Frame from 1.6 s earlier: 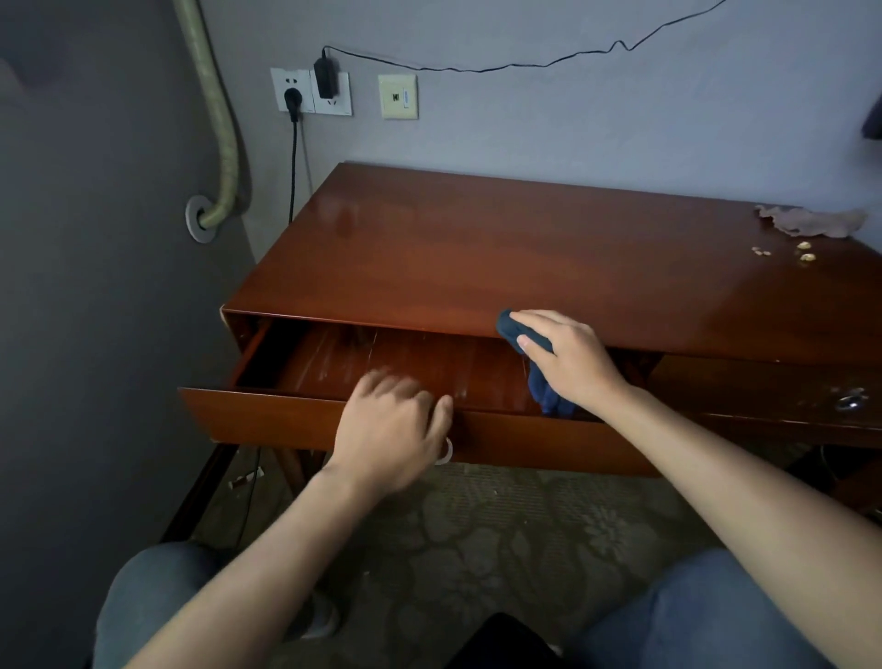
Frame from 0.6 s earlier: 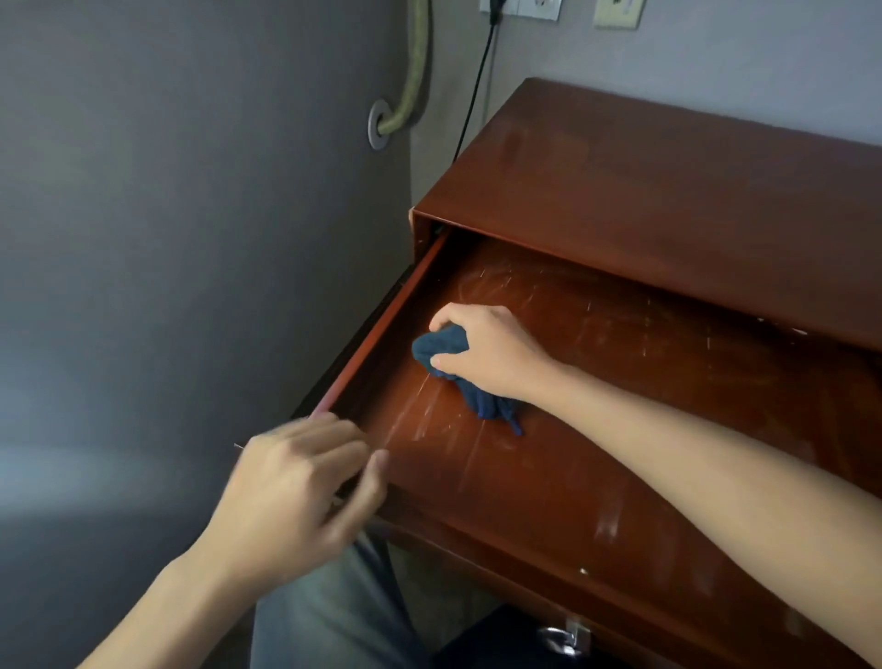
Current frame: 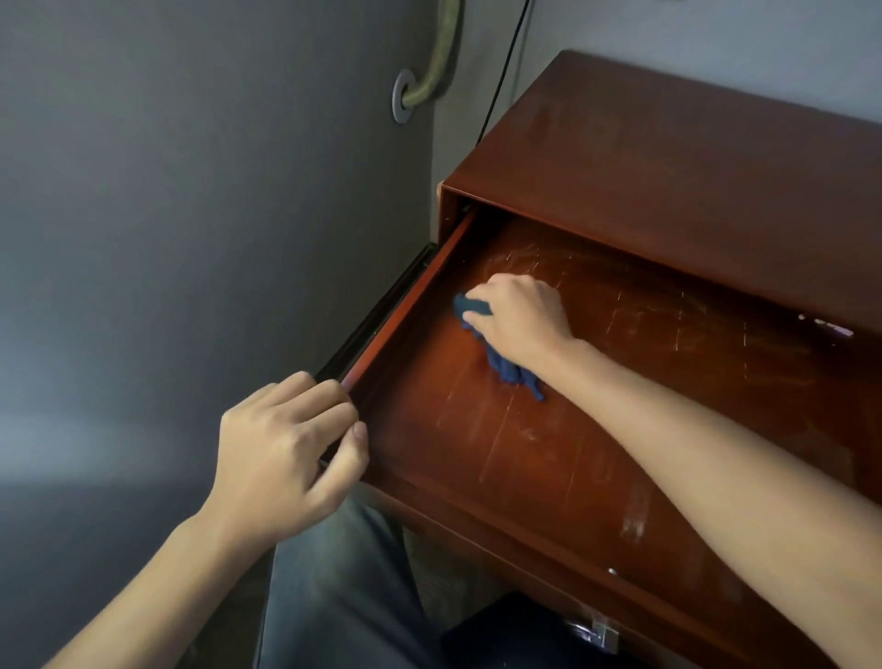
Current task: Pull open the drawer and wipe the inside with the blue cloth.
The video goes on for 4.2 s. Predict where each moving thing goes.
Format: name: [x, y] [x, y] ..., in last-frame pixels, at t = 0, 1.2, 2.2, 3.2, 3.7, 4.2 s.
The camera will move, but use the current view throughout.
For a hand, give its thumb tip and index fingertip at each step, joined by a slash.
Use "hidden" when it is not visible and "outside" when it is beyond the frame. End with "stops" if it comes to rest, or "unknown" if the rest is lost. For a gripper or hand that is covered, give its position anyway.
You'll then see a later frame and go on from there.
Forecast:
blue cloth: [496, 345] [571, 517] outside [834, 659] [730, 604] [760, 622]
left hand: [353, 406]/[338, 442] [431, 465]/[405, 472] outside outside outside/[590, 584] outside/[528, 584]
right hand: [461, 308]/[465, 299] [573, 531]/[529, 501] outside outside/[808, 630] [716, 608]/[692, 558] [759, 666]/[721, 563]

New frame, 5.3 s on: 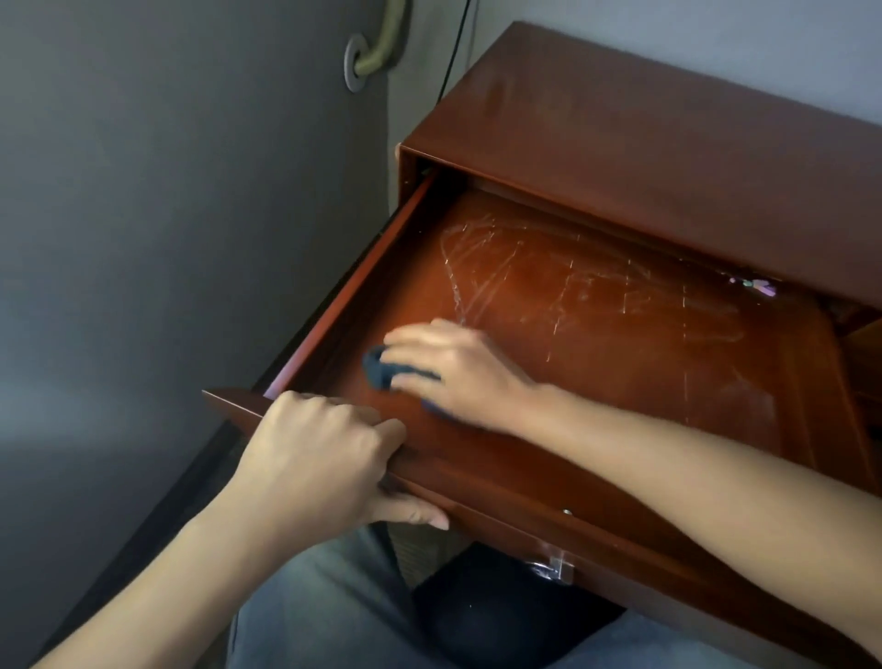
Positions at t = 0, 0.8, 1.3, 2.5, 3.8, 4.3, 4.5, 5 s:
blue cloth: [402, 375] [361, 402] [467, 371] [539, 486] [727, 513] [790, 538] [773, 457] [764, 431]
left hand: [451, 526]/[363, 468] [447, 523]/[373, 463] [447, 515]/[364, 470] [458, 451]/[491, 375] [597, 520]/[667, 482] [604, 521]/[668, 478] stops
right hand: [398, 377]/[389, 355] [364, 404]/[349, 384] [451, 357]/[443, 335] [545, 484]/[524, 458] [708, 477]/[698, 445] [810, 524]/[812, 510] [804, 430]/[808, 410] [781, 424]/[777, 396]

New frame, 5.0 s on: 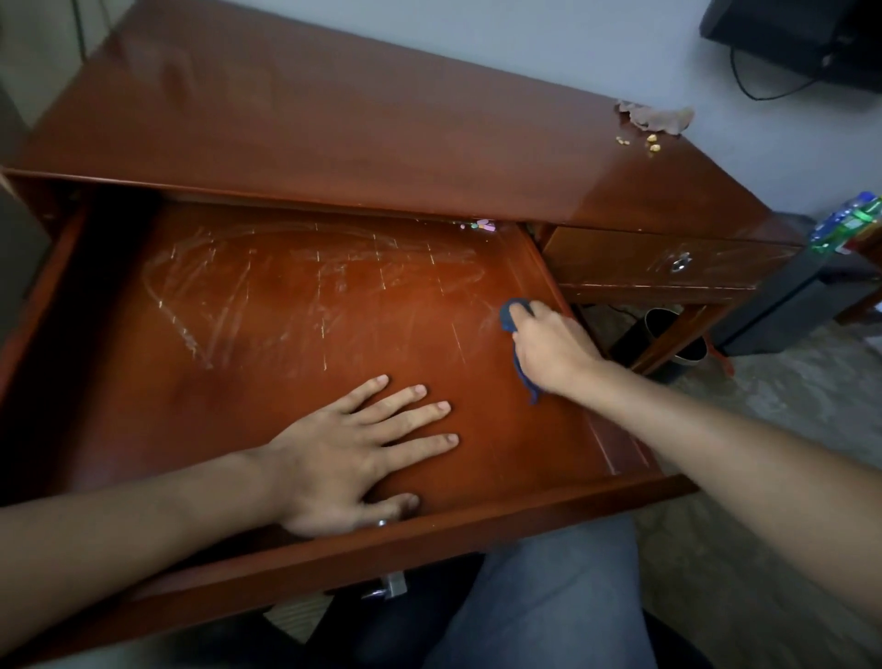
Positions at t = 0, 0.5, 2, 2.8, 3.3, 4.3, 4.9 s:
blue cloth: [520, 345] [517, 405] [459, 350] [403, 377] [361, 414] [300, 435] [263, 383]
left hand: [421, 497]/[458, 428] [417, 499]/[457, 430] [412, 494]/[447, 431] [333, 499]/[379, 439] [299, 511]/[342, 435] [228, 501]/[247, 417] [212, 490]/[228, 412]
right hand: [527, 335]/[518, 313] [506, 393]/[494, 356] [458, 339]/[452, 309] [398, 363]/[390, 342] [358, 398]/[334, 373] [296, 428]/[264, 398] [256, 378]/[222, 355]

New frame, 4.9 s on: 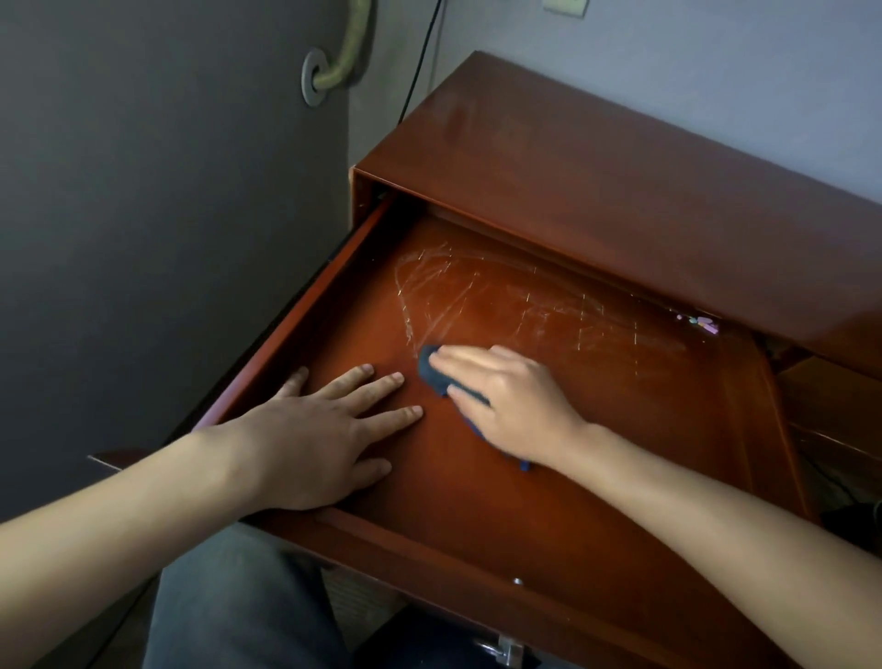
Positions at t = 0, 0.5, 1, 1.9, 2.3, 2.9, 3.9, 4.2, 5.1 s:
blue cloth: [455, 389] [436, 359] [411, 300] [390, 356] [389, 268] [378, 321] [573, 374] [639, 395] [675, 377]
left hand: [392, 461]/[423, 402] [383, 432]/[421, 390] [375, 417]/[407, 367] [377, 421]/[413, 374] [375, 425]/[413, 381] [364, 419]/[388, 415] [508, 432]/[503, 376] [552, 447]/[577, 394] [600, 466]/[609, 394]
right hand: [453, 383]/[434, 352] [436, 350]/[416, 321] [403, 285]/[404, 267] [391, 363]/[372, 325] [387, 250]/[393, 236] [371, 315]/[359, 281] [576, 383]/[568, 348] [642, 401]/[641, 368] [674, 379]/[683, 358]

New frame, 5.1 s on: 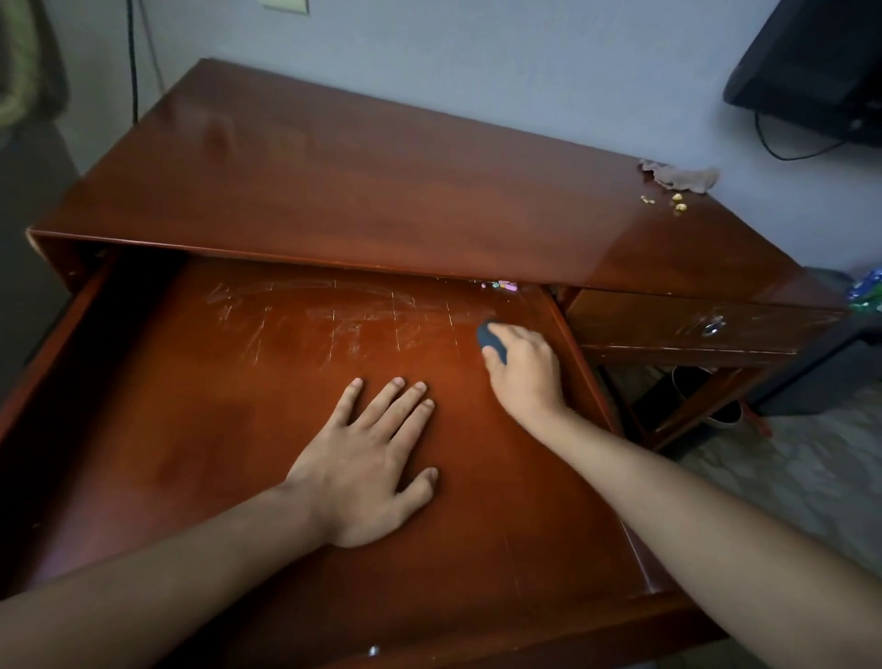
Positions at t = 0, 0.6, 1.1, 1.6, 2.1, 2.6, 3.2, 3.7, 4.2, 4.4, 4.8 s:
blue cloth: [492, 345] [481, 347] [489, 314] [470, 358] [441, 392] [424, 323] [415, 308] [427, 335] [354, 400] [378, 393] [357, 316]
left hand: [441, 466]/[433, 390] [434, 460]/[454, 407] [445, 468]/[463, 414] [445, 469]/[461, 412] [444, 470]/[458, 410] [430, 469]/[440, 424] [416, 469]/[421, 427] [402, 464]/[395, 451] [293, 451]/[302, 411] [311, 443]/[324, 387] [320, 450]/[326, 383]
right hand: [491, 347]/[493, 325] [484, 352]/[483, 329] [491, 308]/[488, 291] [478, 363]/[467, 342] [450, 395]/[429, 368] [426, 326]/[414, 304] [418, 306]/[410, 285] [430, 340]/[416, 321] [357, 417]/[332, 382] [394, 404]/[369, 378] [359, 322]/[350, 293]

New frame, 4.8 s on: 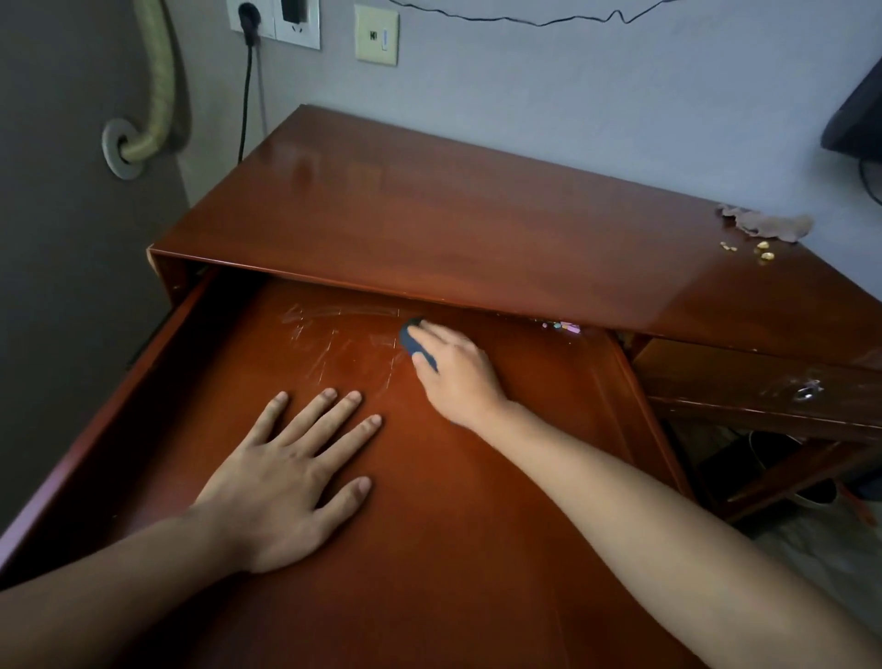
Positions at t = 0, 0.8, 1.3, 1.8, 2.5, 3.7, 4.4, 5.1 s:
blue cloth: [416, 345] [386, 358] [419, 326] [388, 392] [350, 429] [268, 316] [252, 303] [337, 397]
left hand: [371, 478]/[383, 410] [373, 472]/[364, 391] [359, 469]/[345, 427] [305, 462]/[321, 420] [306, 443]/[274, 375] [242, 409]/[222, 406] [236, 411]/[223, 398] [293, 435]/[295, 375]
right hand: [418, 352]/[412, 323] [390, 371]/[380, 344] [422, 326]/[420, 301] [402, 400]/[385, 375] [365, 436]/[339, 406] [271, 326]/[255, 300] [253, 308]/[244, 285] [360, 394]/[339, 374]

